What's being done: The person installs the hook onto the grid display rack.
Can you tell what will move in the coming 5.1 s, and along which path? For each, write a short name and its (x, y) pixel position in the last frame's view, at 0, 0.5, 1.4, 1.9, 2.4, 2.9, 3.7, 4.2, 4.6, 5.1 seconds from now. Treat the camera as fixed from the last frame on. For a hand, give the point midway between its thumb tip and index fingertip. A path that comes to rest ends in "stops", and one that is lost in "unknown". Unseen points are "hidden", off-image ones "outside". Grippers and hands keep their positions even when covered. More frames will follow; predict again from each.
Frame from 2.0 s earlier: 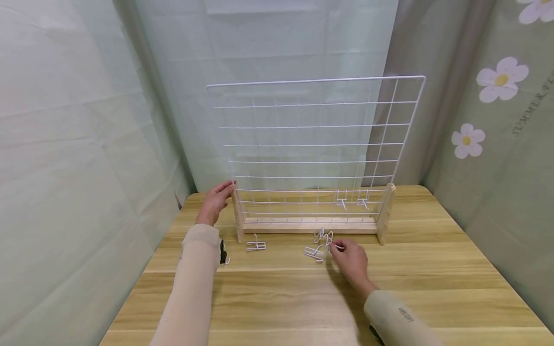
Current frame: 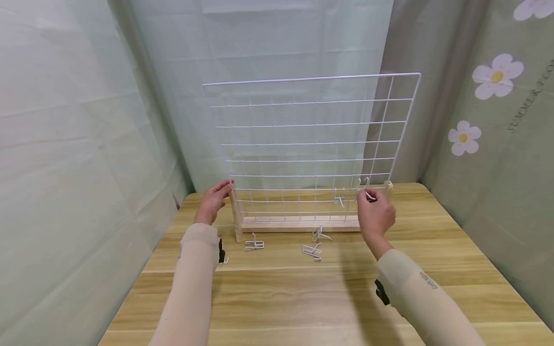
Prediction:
white wire hook: (364, 187) (370, 177) (371, 164) (370, 164) (367, 168) stops
right hand: (356, 191) (364, 180) (366, 166) (364, 168) (360, 173) (363, 180) (380, 180) (387, 179) (392, 178) (387, 178)

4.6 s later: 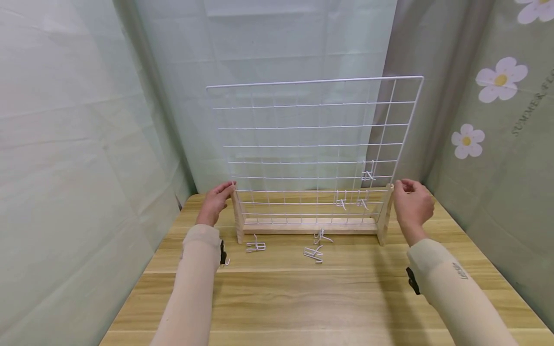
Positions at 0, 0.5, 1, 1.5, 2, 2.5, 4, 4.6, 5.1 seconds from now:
left hand: (224, 184) (224, 184) (225, 184) (224, 184) (222, 185) (218, 194) (204, 234) (204, 248) (208, 259)
right hand: (394, 181) (389, 181) (384, 183) stops

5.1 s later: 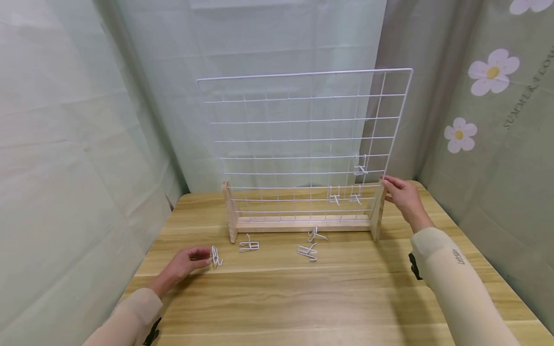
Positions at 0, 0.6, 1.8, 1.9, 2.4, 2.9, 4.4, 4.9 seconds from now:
white wire hook: (215, 256) (215, 256) (215, 256) (215, 256) (215, 255) (213, 248) (215, 214) (227, 203)
left hand: (201, 259) (203, 261) (203, 261) (203, 261) (203, 259) (202, 251) (205, 218) (217, 207)

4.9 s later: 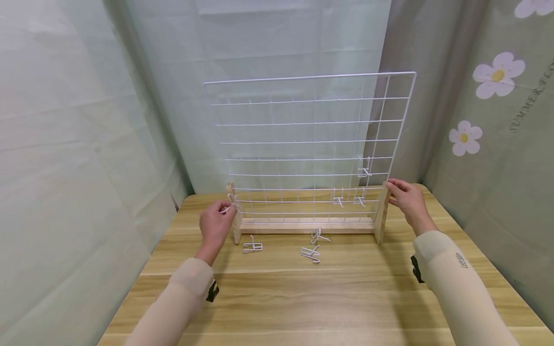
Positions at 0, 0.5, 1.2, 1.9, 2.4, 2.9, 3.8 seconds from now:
white wire hook: (231, 204) (242, 197) (250, 183) (251, 181) (253, 182) stops
left hand: (222, 208) (233, 200) (240, 187) (242, 184) (243, 185) (243, 187) (237, 193)

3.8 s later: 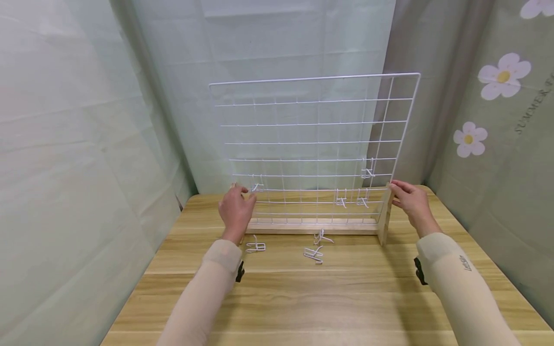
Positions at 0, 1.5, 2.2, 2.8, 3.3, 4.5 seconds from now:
left hand: (240, 193) (241, 230) (244, 237) (246, 241) (247, 241) (250, 244)

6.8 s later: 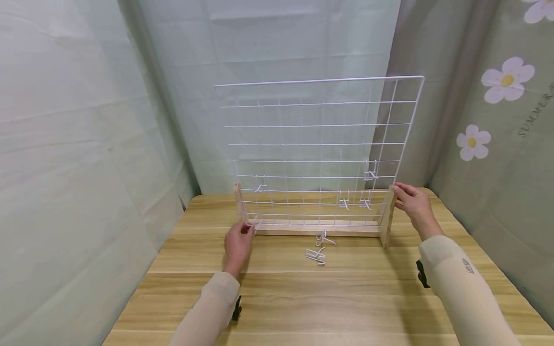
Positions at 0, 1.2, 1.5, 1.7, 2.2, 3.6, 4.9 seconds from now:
white wire hook: (253, 223) (242, 200) (241, 192) (241, 187) (241, 181) (245, 186) (247, 186)
left hand: (243, 228) (230, 202) (230, 194) (230, 190) (230, 183) (234, 189) (235, 211)

